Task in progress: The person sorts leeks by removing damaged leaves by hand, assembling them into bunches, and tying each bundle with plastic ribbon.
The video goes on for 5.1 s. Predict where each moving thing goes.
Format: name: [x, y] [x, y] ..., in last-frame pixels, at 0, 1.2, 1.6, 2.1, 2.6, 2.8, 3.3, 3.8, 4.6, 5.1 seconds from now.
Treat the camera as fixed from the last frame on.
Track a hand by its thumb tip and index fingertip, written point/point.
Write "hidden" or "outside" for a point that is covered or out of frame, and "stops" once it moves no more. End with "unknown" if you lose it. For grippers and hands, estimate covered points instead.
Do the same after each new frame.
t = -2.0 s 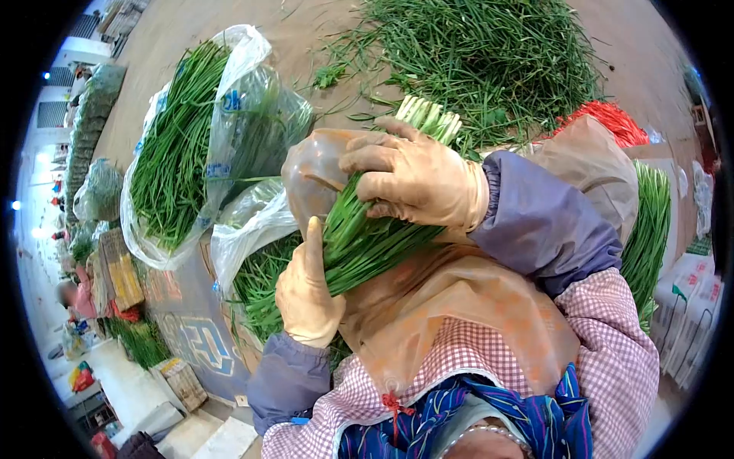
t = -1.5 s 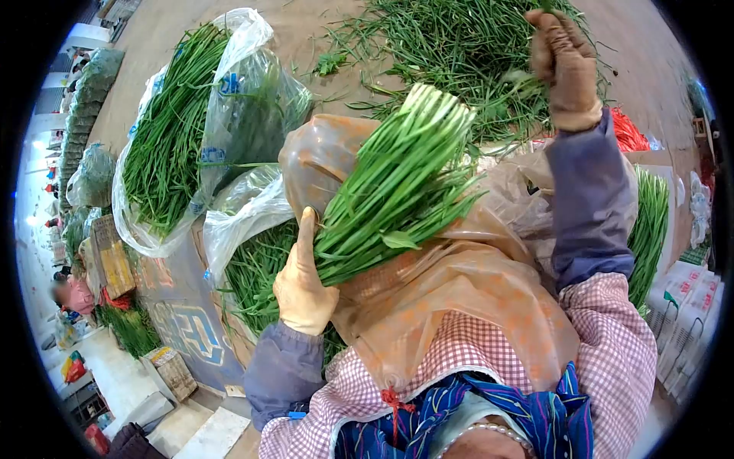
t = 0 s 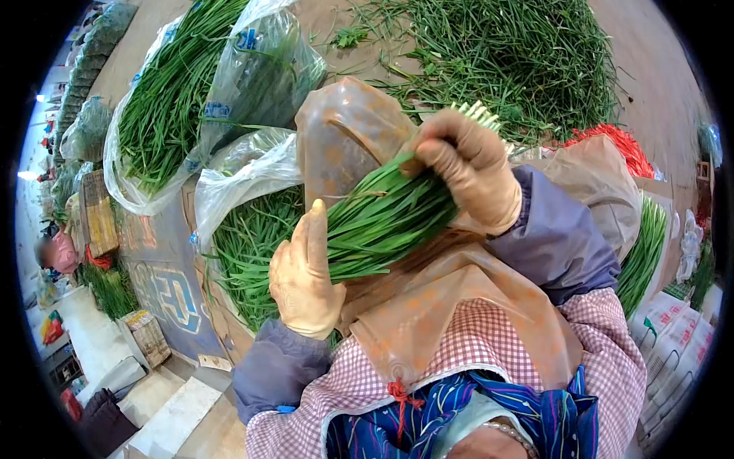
small bunch of green leeks: [390, 212] [417, 195] [417, 191] [424, 192] [431, 193] [422, 198] [426, 201] [402, 222] [407, 220] [414, 227]
left hand: [325, 272]/[316, 201] [341, 263]/[335, 202] [343, 262]/[335, 201] [353, 258]/[336, 203] [343, 252]/[346, 202] [337, 253]/[346, 205] [333, 254]/[350, 206] [334, 266]/[345, 209] [332, 274]/[352, 213] [335, 271]/[356, 210]
right hand: [417, 152]/[414, 150] [594, 72]/[592, 52] [499, 174]/[502, 159] [514, 127]/[510, 120] [517, 91]/[509, 80] [452, 123]/[451, 122] [515, 64]/[510, 55] [396, 200]/[394, 189] [415, 152]/[417, 149] [410, 191]/[410, 178]

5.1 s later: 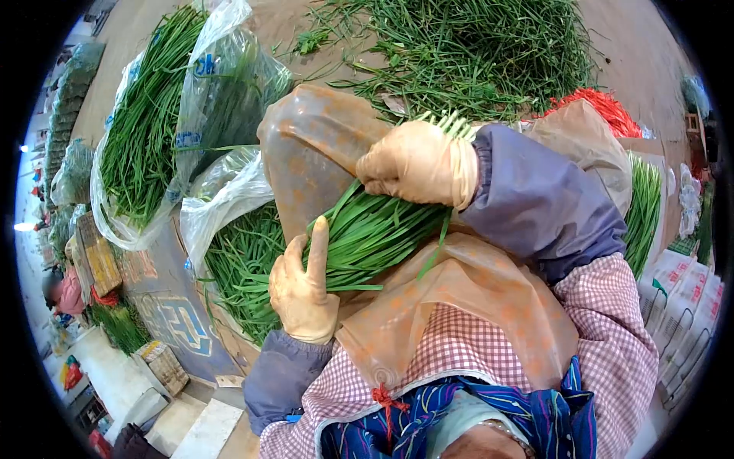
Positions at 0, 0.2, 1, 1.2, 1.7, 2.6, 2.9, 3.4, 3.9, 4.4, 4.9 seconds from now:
small bunch of green leeks: [384, 227] [393, 206] [389, 114] [374, 40] [401, 193] [451, 174] [447, 179] [461, 191] [455, 182] [457, 188] [593, 49]
left hand: [316, 281]/[322, 219] [320, 276]/[316, 214] [302, 184]/[283, 115] [296, 174]/[254, 83] [334, 332]/[319, 252] [454, 154]/[442, 124] [469, 183]/[432, 113] [457, 179]/[441, 133] [451, 166]/[438, 133] [466, 206]/[438, 146] [408, 194]/[409, 133]
right hand: [372, 192]/[371, 178] [416, 109]/[411, 116] [540, 133]/[517, 148] [469, 135]/[443, 153] [451, 108]/[415, 111] [566, 126]/[490, 106] [500, 109]/[469, 89] [482, 89]/[453, 76] [565, 113]/[536, 97] [472, 129]/[451, 87] unknown

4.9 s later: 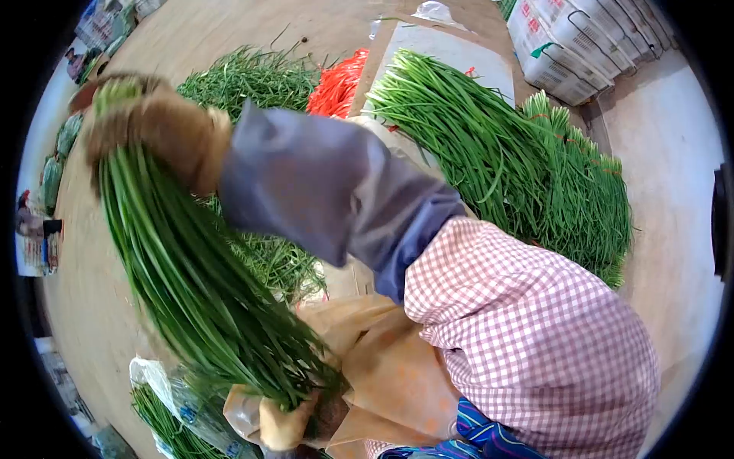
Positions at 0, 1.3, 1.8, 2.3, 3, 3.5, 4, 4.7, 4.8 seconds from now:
small bunch of green leeks: [195, 264] [345, 130] [441, 116] hidden hidden hidden hidden hidden hidden
red plastic ribbon: [470, 72] [470, 72] [470, 72] [470, 72] [379, 149] [404, 107] [401, 153] [377, 170] [372, 173]
left hand: [301, 398]/[265, 377] [332, 94]/[322, 82] [393, 120]/[382, 123] [389, 116]/[393, 115] [375, 141]/[368, 138] [408, 116]/[406, 112] [415, 121]/[414, 121] [398, 125]/[396, 124] [393, 126]/[392, 124]
right hand: [101, 175]/[92, 136] [365, 195]/[333, 126] [441, 129]/[452, 74] [401, 126]/[395, 107] [386, 138]/[379, 133] [407, 90]/[400, 96] [465, 75]/[467, 82] [443, 89]/[451, 88] [441, 88]/[445, 87]

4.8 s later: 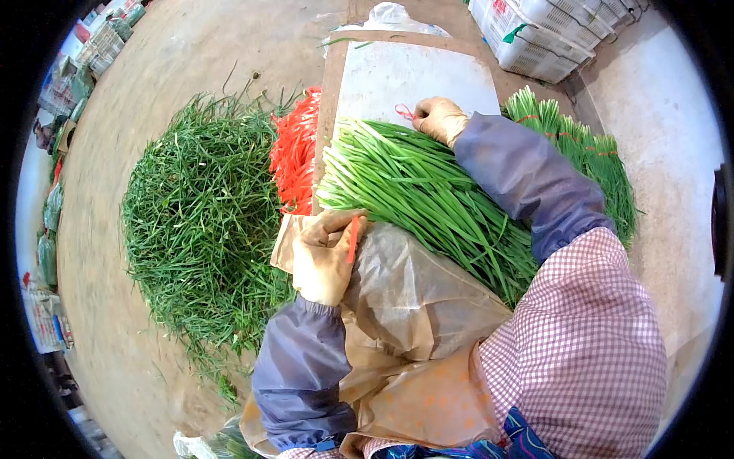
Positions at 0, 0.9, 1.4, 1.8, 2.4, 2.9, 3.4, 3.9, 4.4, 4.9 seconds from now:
large bundle of green leeks: [427, 190] [443, 201] [429, 203] [438, 201] [436, 205] [440, 209] [440, 188] [402, 122] [418, 123] [396, 102]
red plastic ribbon: [354, 235] [399, 129] [412, 150] [403, 146] [399, 159] [399, 154] [402, 129] [390, 170] [380, 149] [405, 126]
left hand: [362, 222]/[360, 216] [416, 195]/[411, 184] [416, 180]/[408, 174] [416, 167]/[405, 186] [412, 167]/[399, 172] [407, 167]/[394, 151] [386, 191]/[400, 137] [374, 163]/[352, 125] [390, 162]/[356, 97] [401, 171]/[341, 84]
right hand: [413, 124]/[417, 120] [404, 143]/[406, 142] [406, 152]/[405, 144] [413, 143]/[412, 140] [412, 160]/[408, 155] [405, 138]/[406, 132] [395, 105]/[396, 115] [421, 217]/[421, 229] [403, 202]/[409, 208] [399, 164]/[384, 149]

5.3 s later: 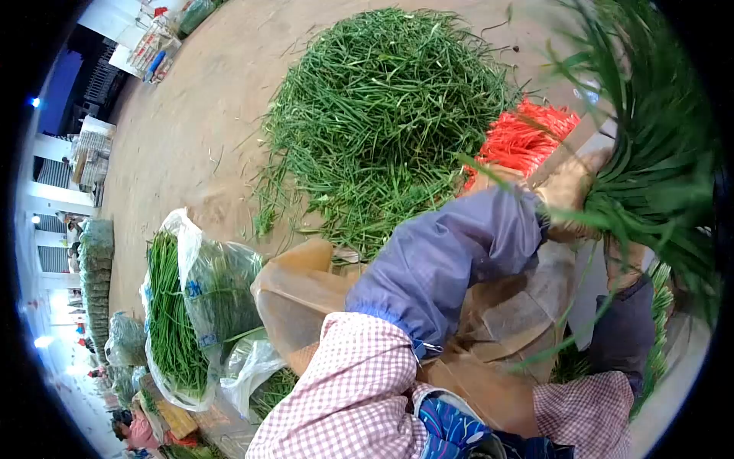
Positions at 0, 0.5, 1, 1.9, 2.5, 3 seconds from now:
large bundle of green leeks: [642, 166] [614, 222] [629, 214] [625, 238] [619, 249] [626, 291]
red plastic ribbon: [597, 212] [579, 221] [633, 218] [622, 247] [626, 272] [642, 264]
left hand: [607, 228]/[609, 143] [566, 226]/[601, 171] [575, 222]/[604, 168] [575, 224]/[609, 176] [576, 223]/[611, 196] [620, 249]/[658, 274]
right hand: [609, 233]/[611, 216] [570, 276]/[565, 274] [645, 229]/[623, 250] [607, 276]/[586, 294] [602, 338]/[593, 332] [625, 305]/[640, 228]

